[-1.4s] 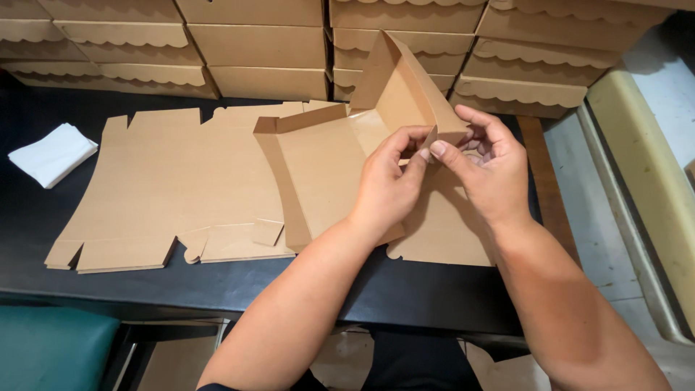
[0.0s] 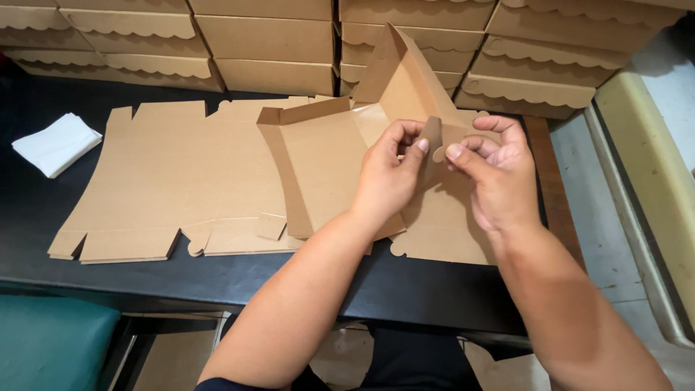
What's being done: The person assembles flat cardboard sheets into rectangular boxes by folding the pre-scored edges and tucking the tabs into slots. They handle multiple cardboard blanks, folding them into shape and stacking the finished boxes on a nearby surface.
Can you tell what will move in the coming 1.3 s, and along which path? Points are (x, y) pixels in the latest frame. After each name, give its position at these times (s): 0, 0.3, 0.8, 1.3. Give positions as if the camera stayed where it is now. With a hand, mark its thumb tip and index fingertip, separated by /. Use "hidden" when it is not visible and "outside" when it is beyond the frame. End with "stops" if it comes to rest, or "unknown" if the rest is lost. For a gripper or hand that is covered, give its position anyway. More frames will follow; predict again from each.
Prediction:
left hand: (426, 140)/(429, 133) (428, 144)/(428, 135) (441, 152)/(437, 135) (431, 143)/(439, 136)
right hand: (455, 149)/(480, 124) (459, 144)/(489, 124) (469, 139)/(497, 132) (463, 138)/(491, 128)

